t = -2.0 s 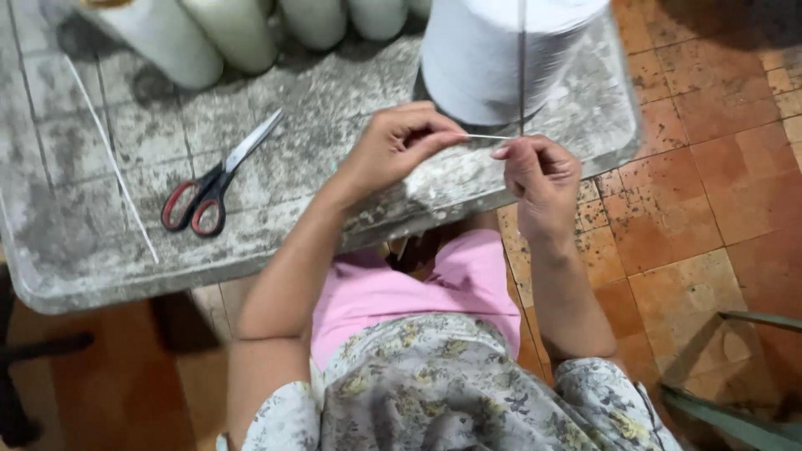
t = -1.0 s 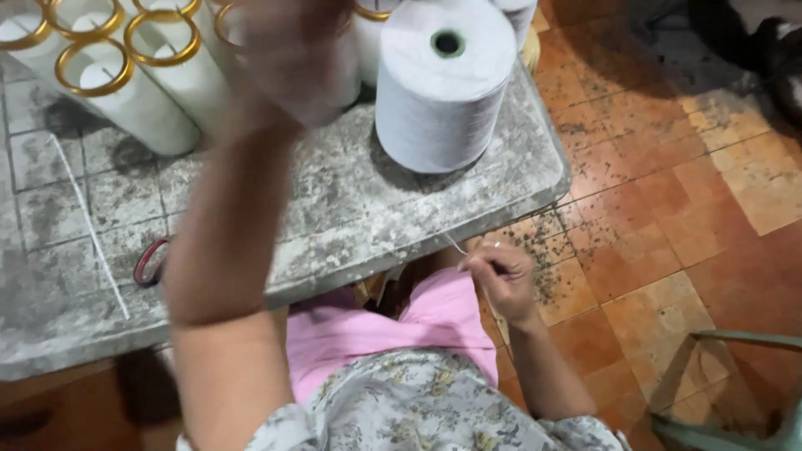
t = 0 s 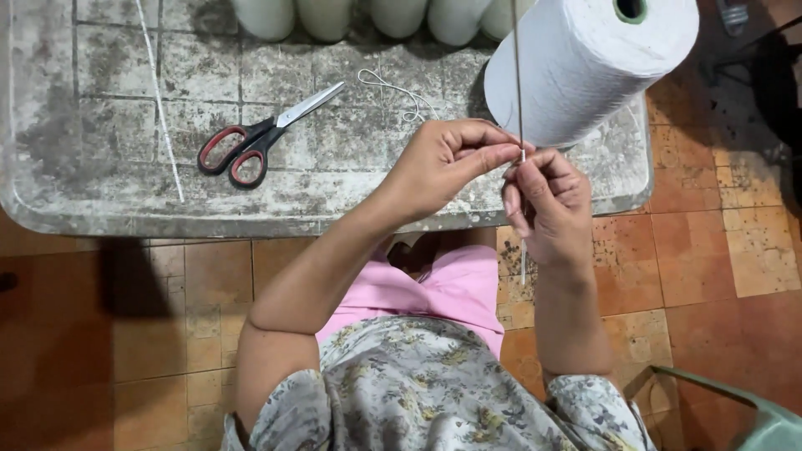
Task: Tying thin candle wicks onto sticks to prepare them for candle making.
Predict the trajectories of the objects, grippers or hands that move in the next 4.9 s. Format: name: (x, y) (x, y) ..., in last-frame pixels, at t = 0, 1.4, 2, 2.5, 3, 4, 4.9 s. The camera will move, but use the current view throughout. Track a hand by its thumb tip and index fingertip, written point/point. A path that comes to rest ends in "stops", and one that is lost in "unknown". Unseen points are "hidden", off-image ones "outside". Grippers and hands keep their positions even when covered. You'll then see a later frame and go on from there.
thin wooden stick: (521, 125) (504, 134) (508, 134) (501, 142) (504, 150) (499, 135) (498, 143)
white wick string: (411, 105) (426, 99) stops
left hand: (515, 152)/(525, 150) (512, 152)/(519, 146) (517, 159)/(522, 154) (513, 166)/(504, 163) (510, 151)/(507, 151) stops
right hand: (525, 159)/(517, 174) (511, 170)/(505, 170) (516, 172)/(500, 186) (512, 175)/(492, 182) (510, 169)/(498, 166) (509, 161)/(504, 164) (505, 157)/(497, 161)

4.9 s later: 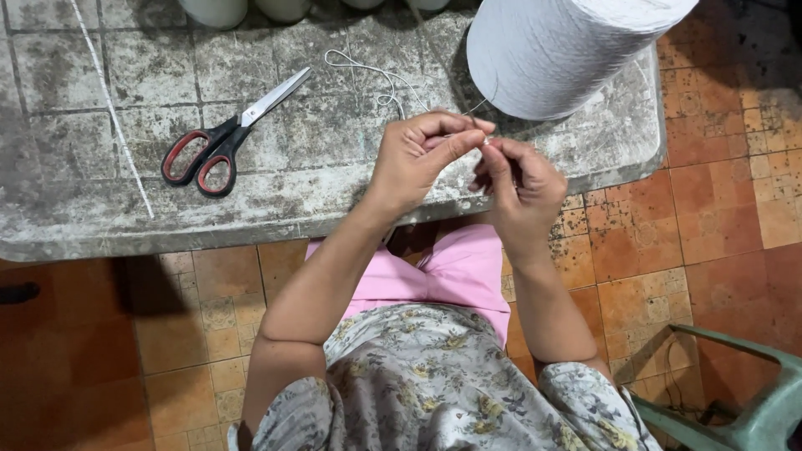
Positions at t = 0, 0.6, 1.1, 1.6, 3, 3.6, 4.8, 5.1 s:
white wick string: (390, 84) (389, 85) (386, 86) (382, 96) (381, 101) (383, 105) (401, 103) (406, 110)
right hand: (486, 143)/(477, 148) (494, 150)/(477, 163) (490, 153)/(477, 161) (493, 150)/(481, 158) (496, 154)/(478, 165) (495, 146)/(488, 153) (491, 153)/(483, 158) (491, 154)/(494, 151)

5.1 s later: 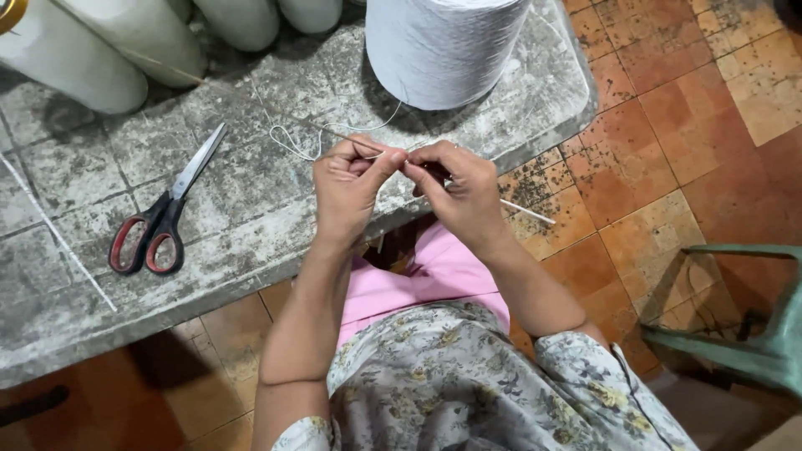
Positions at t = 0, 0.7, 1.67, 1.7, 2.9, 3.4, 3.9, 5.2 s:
white wick string: (307, 148) (302, 166) (293, 178) (293, 178) (307, 159) (309, 157) (320, 147) (319, 148)
left hand: (405, 149)/(397, 154) (388, 142)/(396, 144) (384, 146)/(382, 144) (384, 146)/(382, 143) (385, 147)/(390, 141) (388, 147)/(391, 145) (388, 155)/(390, 151) (385, 160)/(380, 156)
right hand: (403, 164)/(405, 161) (413, 157)/(406, 171) (394, 159)/(392, 155) (395, 160)/(392, 155) (398, 157)/(402, 159) (402, 156)/(401, 159) (411, 168)/(407, 187) (396, 178)/(395, 179)

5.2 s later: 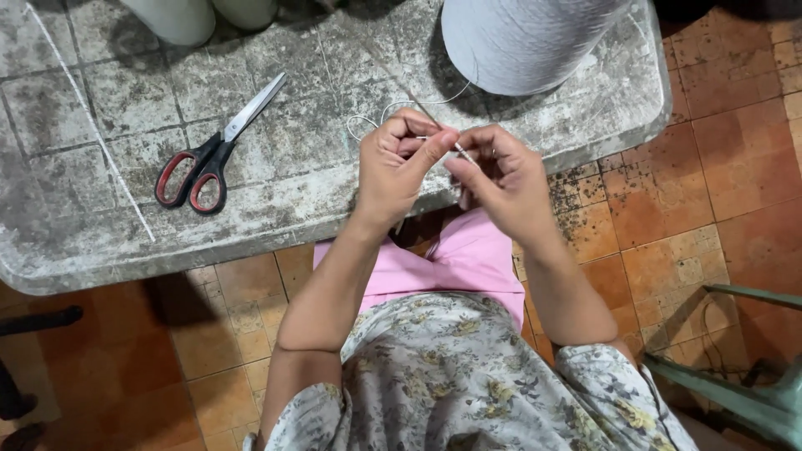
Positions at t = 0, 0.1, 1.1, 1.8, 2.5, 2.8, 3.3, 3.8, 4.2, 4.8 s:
thin wooden stick: (439, 127) (436, 125) (469, 128) (454, 129) (450, 135) (459, 132) (462, 135) (459, 144) (458, 152) (469, 152)
white wick string: (386, 110) (385, 110) (406, 106) (399, 106) (421, 100) (414, 100) (417, 102) (421, 101) (422, 100) (429, 104)
left hand: (452, 134)/(446, 129) (452, 132)/(447, 127) (477, 132)/(469, 132) (473, 132)/(470, 129) (462, 130)/(445, 132) (463, 126)/(461, 130) (456, 137)/(466, 132) (461, 138)/(455, 139) (458, 139)/(452, 140) (471, 141)/(466, 134)
right hand: (458, 155)/(456, 155) (458, 148)/(454, 148) (484, 145)/(476, 152) (474, 152)/(465, 152) (459, 151)/(464, 149) (477, 148)/(468, 156) (487, 145)/(472, 160) (456, 155)/(464, 152) (451, 162)/(459, 152) (470, 155)/(469, 157)

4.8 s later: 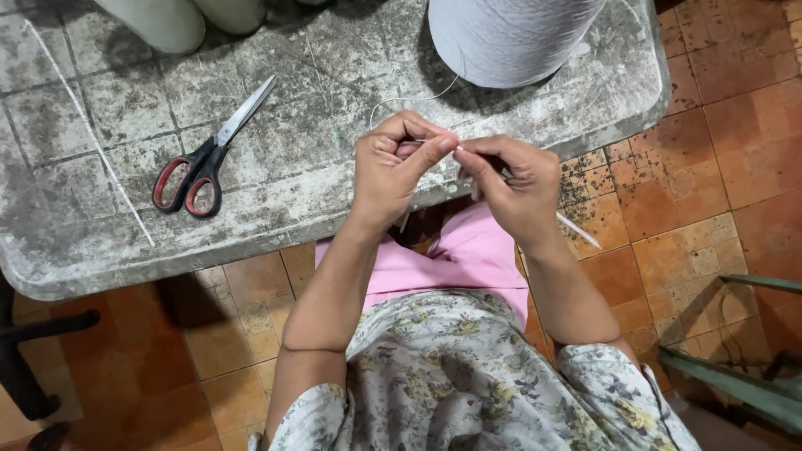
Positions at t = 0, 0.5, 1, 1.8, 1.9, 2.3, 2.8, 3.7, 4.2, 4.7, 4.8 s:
thin wooden stick: (456, 147) (488, 112) outside outside hidden hidden hidden hidden hidden hidden hidden
white wick string: (414, 100) (457, 78) (596, 3) outside hidden hidden hidden hidden hidden hidden hidden
left hand: (456, 136)/(451, 128) (485, 104)/(487, 99) outside outside outside unknown
right hand: (457, 150)/(456, 152) (497, 123)/(494, 126) (602, 23)/(595, 24) unknown

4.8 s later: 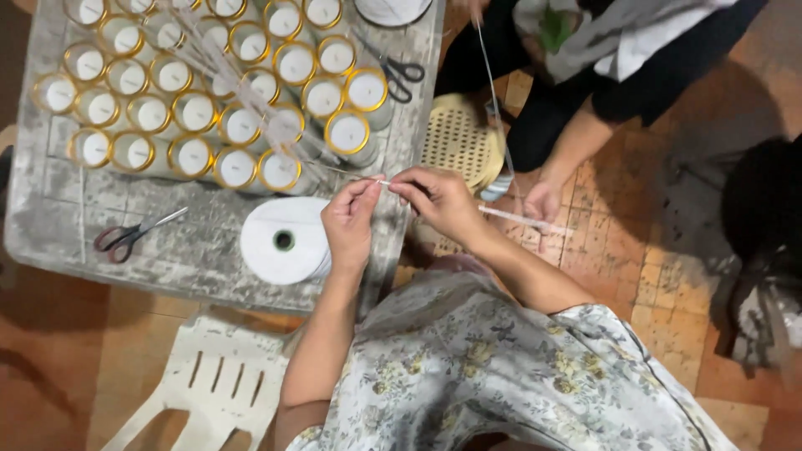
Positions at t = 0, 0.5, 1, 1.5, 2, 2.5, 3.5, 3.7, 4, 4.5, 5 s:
thin wooden stick: (445, 200) (449, 151) (422, 172) (246, 347) (222, 400) (236, 373) (177, 285) (204, 268) (223, 287) (204, 315) (206, 320)
white wick string: (383, 183) (398, 137) (369, 161) (210, 334) (175, 380) (185, 355) (166, 245) (201, 246) (218, 262) (199, 275) (196, 279)
left hand: (377, 183)/(377, 180) (389, 133)/(391, 132) (356, 160)/(358, 160) (195, 343)/(202, 334) (160, 386)/(167, 375) (171, 362)/(174, 357) (164, 248)/(169, 244) (186, 245)/(192, 246) (211, 259)/(217, 256) (190, 289)/(198, 285) (193, 293)/(199, 289)
right hand: (393, 186)/(386, 185) (403, 144)/(400, 142) (376, 166)/(375, 169) (231, 329)/(231, 339) (190, 379)/(193, 380) (197, 350)/(198, 349) (162, 250)/(160, 250) (212, 251)/(210, 250) (218, 264)/(221, 263) (209, 292)/(208, 292) (200, 297)/(200, 297)

